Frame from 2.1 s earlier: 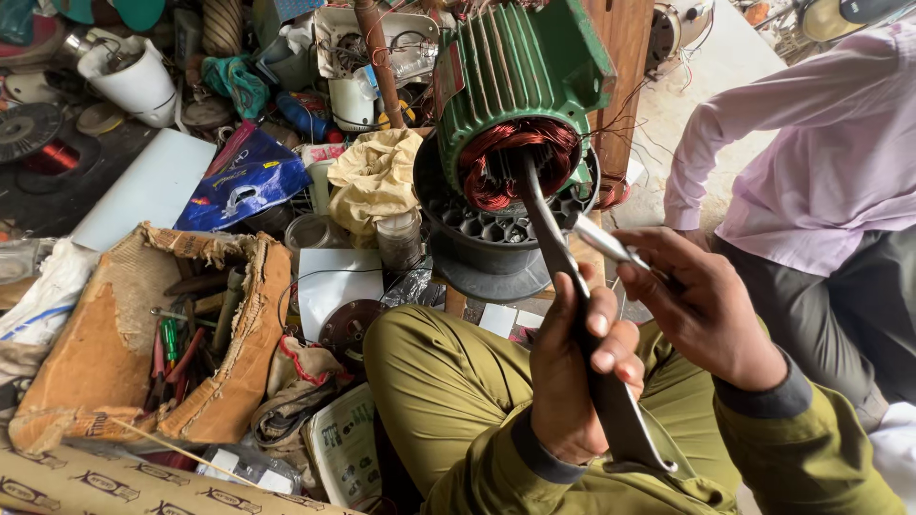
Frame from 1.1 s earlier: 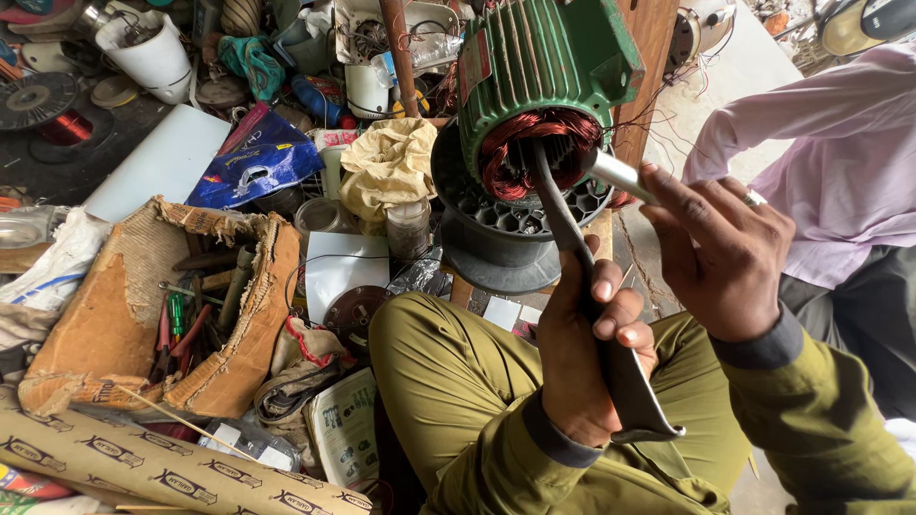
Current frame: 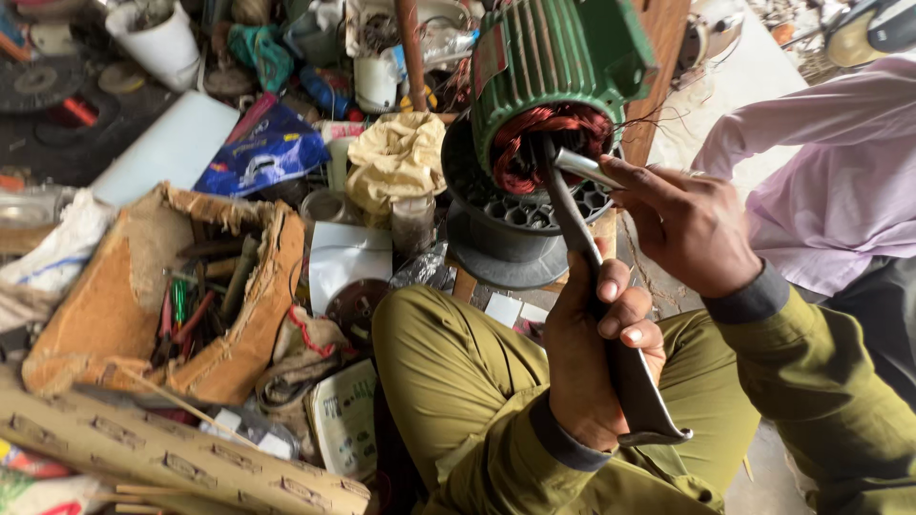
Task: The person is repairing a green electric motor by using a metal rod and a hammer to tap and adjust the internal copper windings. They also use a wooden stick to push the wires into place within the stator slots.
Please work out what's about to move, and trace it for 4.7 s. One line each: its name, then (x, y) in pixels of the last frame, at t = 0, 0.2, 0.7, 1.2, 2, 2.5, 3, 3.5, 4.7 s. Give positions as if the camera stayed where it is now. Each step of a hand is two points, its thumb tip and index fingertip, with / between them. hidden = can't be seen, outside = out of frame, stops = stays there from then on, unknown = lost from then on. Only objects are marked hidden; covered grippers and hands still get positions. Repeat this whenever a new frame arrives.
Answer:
long flat dark steel bar: (601, 296) (603, 292) (605, 291) (614, 299) (614, 303) (604, 291) (606, 300) (611, 319) (611, 332)
short silver metal tapping rod: (611, 177) (640, 155) (633, 165) (614, 189) (618, 188) (628, 172) (613, 167) (602, 186) (620, 207)
left hand: (571, 260)/(602, 238) (571, 256)/(605, 260) (571, 252)/(602, 256) (583, 261)/(619, 254) (582, 272)/(617, 274) (570, 254)/(605, 278) (581, 269)/(610, 273) (581, 294)/(612, 305) (586, 328)/(628, 326)
right hand: (626, 200)/(606, 165) (652, 175)/(643, 138) (642, 181)/(638, 143) (625, 208)/(611, 167) (636, 211)/(617, 179) (636, 194)/(634, 159) (629, 192)/(608, 176) (614, 210)/(598, 173) (625, 223)/(625, 182)

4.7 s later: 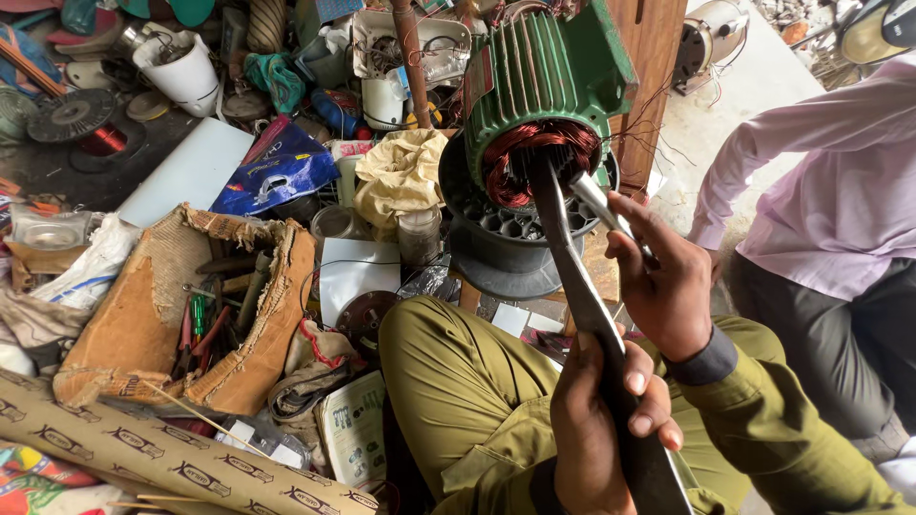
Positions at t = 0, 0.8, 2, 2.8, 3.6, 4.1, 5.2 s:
long flat dark steel bar: (603, 340) (599, 342) (607, 320) (595, 300) (592, 301) (599, 305) (600, 318)
short silver metal tapping rod: (613, 217) (608, 224) (595, 186) (603, 183) (588, 188) (603, 168) (589, 182)
left hand: (578, 336)/(619, 334) (577, 336)/(621, 338) (589, 308)/(621, 327) (581, 284)/(606, 271) (567, 276)/(601, 284) (575, 277)/(606, 288) (573, 290)/(605, 304)
right hand: (618, 234)/(617, 193) (613, 244)/(619, 210) (611, 206)/(594, 171) (613, 202)/(603, 159) (617, 210)/(586, 173) (617, 189)/(609, 152) (617, 206)/(590, 201)

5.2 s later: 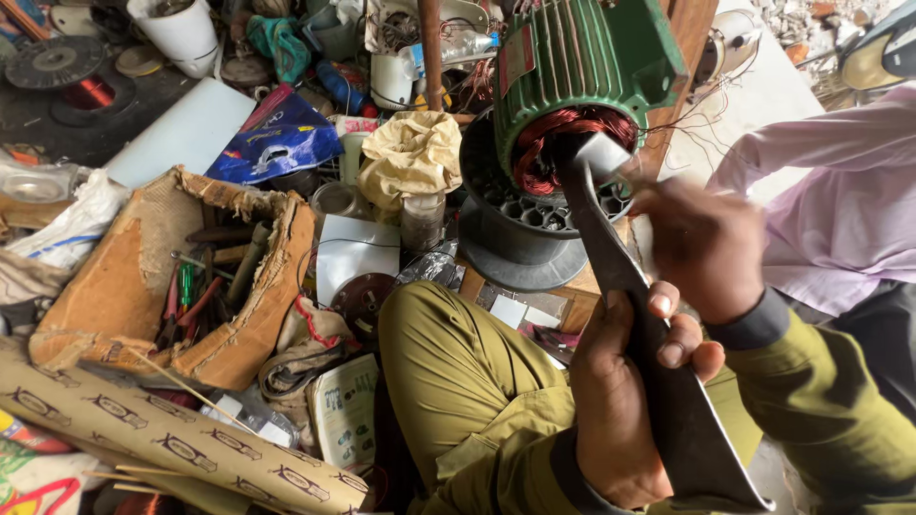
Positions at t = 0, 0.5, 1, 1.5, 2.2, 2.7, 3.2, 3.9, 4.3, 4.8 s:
long flat dark steel bar: (643, 312) (646, 314) (631, 304) (629, 340) (674, 390) (661, 390) stops
short silver metal tapping rod: (631, 175) (655, 165) (640, 179) (636, 261) (693, 341) (678, 339) stops
left hand: (616, 282)/(650, 298) (623, 293)/(653, 304) (614, 291)/(632, 305) (633, 360)/(652, 346) (598, 191)/(559, 151) (594, 207)/(566, 160) (577, 192)/(561, 152) (589, 187)/(567, 145) (578, 187)/(555, 154) (582, 182)/(564, 170)
right hand: (657, 202)/(632, 194) (664, 188)/(665, 151) (659, 195)/(635, 175) (622, 270)/(622, 234) (666, 344)/(668, 331) (655, 347)/(654, 336) stops

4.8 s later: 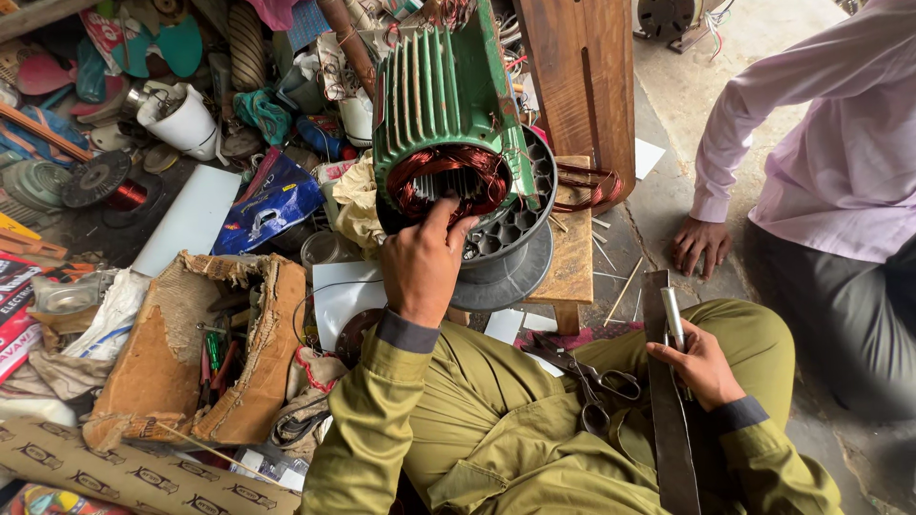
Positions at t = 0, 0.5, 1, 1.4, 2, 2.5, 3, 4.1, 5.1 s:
long flat dark steel bar: (667, 396) (667, 391) (667, 392) (664, 390) (597, 414) (516, 367) (502, 353) (496, 352) (472, 360)
short silver metal tapping rod: (676, 332) (676, 330) (677, 331) (673, 326) (588, 365) (487, 263) (502, 264) (491, 264) (484, 231)
left hand: (473, 216)/(456, 207) (475, 218)/(450, 196) (477, 216)/(449, 194) (478, 218)/(444, 200) (579, 477)/(611, 462) (515, 403)/(561, 391) (480, 347)/(522, 366) (468, 334)/(517, 343) (447, 339)/(487, 340)
right hand: (649, 346)/(654, 336) (650, 343)/(655, 333) (650, 344)/(653, 331) (648, 343)/(654, 335) (580, 380)/(574, 305) (471, 283)/(468, 238) (507, 281)/(504, 247) (493, 275)/(483, 239) (495, 241)/(480, 214)

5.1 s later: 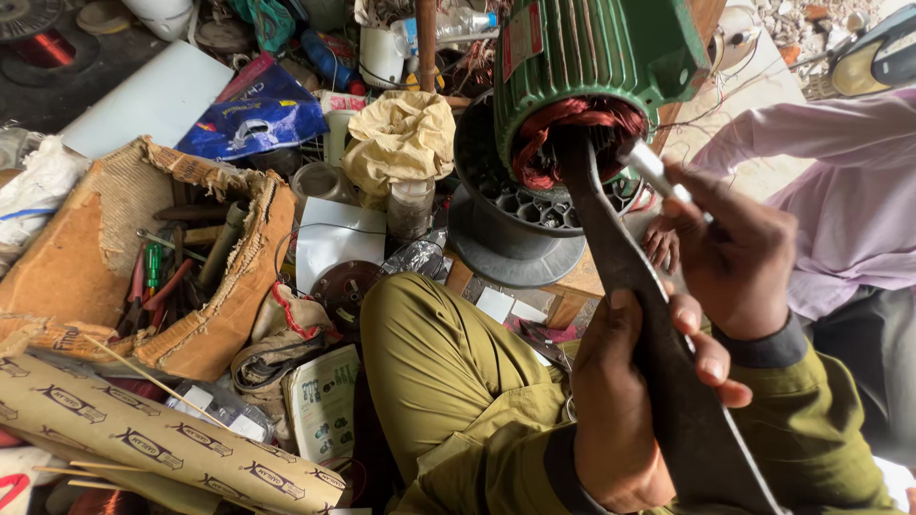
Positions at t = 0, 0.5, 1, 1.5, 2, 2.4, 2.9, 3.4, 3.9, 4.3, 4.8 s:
short silver metal tapping rod: (670, 189) (671, 194) (642, 198) (663, 174) (629, 193) (652, 182) (641, 184) (624, 187) (661, 176) (634, 230) (637, 193)
left hand: (616, 287)/(672, 294) (641, 293)/(679, 250) (630, 296)/(665, 283) (616, 304)/(656, 293) (612, 289)/(669, 311) (619, 295)/(666, 265) (614, 294)/(665, 288) (611, 293)/(656, 290) (624, 296)/(672, 299) (614, 314)/(657, 316) (622, 320)/(665, 321)
right hand: (676, 202)/(679, 170) (674, 207)/(678, 168) (647, 222)/(645, 183) (665, 195)/(659, 156) (649, 211)/(628, 170) (657, 192)/(655, 151) (645, 198)/(640, 158) (649, 209)/(624, 166) (667, 187)/(667, 157) (624, 234)/(621, 191) (601, 226)/(607, 168)

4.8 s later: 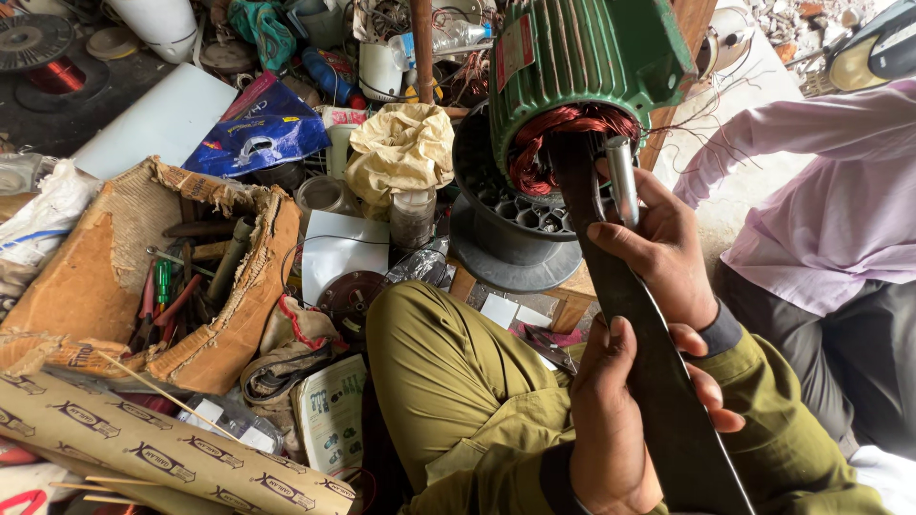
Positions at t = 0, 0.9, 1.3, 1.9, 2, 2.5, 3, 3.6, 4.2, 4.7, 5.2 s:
long flat dark steel bar: (635, 326) (638, 318) (647, 315) (635, 324) (635, 322) (638, 325) (631, 316) (604, 323) (640, 320) (636, 312) (637, 308)
short silver metal tapping rod: (625, 197) (622, 191) (628, 185) (615, 202) (651, 205) (653, 276) (645, 270) (606, 272) (655, 276) (652, 267) (654, 258)
left hand: (615, 322)/(657, 322) (620, 307)/(658, 295) (629, 309)/(665, 290) (615, 315)/(652, 309) (613, 319)/(652, 310) (609, 320)/(643, 301) (597, 312)/(638, 286) (585, 309)/(650, 263) (609, 310)/(649, 296) (608, 296)/(651, 280) (617, 288)/(656, 286)
right hand: (592, 230)/(596, 174) (592, 218)/(590, 171) (596, 214)/(593, 165) (610, 218)/(598, 186) (618, 221)/(616, 183) (579, 280)/(588, 234) (589, 309)/(618, 275) (608, 298)/(631, 273) (638, 307)/(669, 261) (625, 287)/(650, 241) (631, 265)/(646, 221)

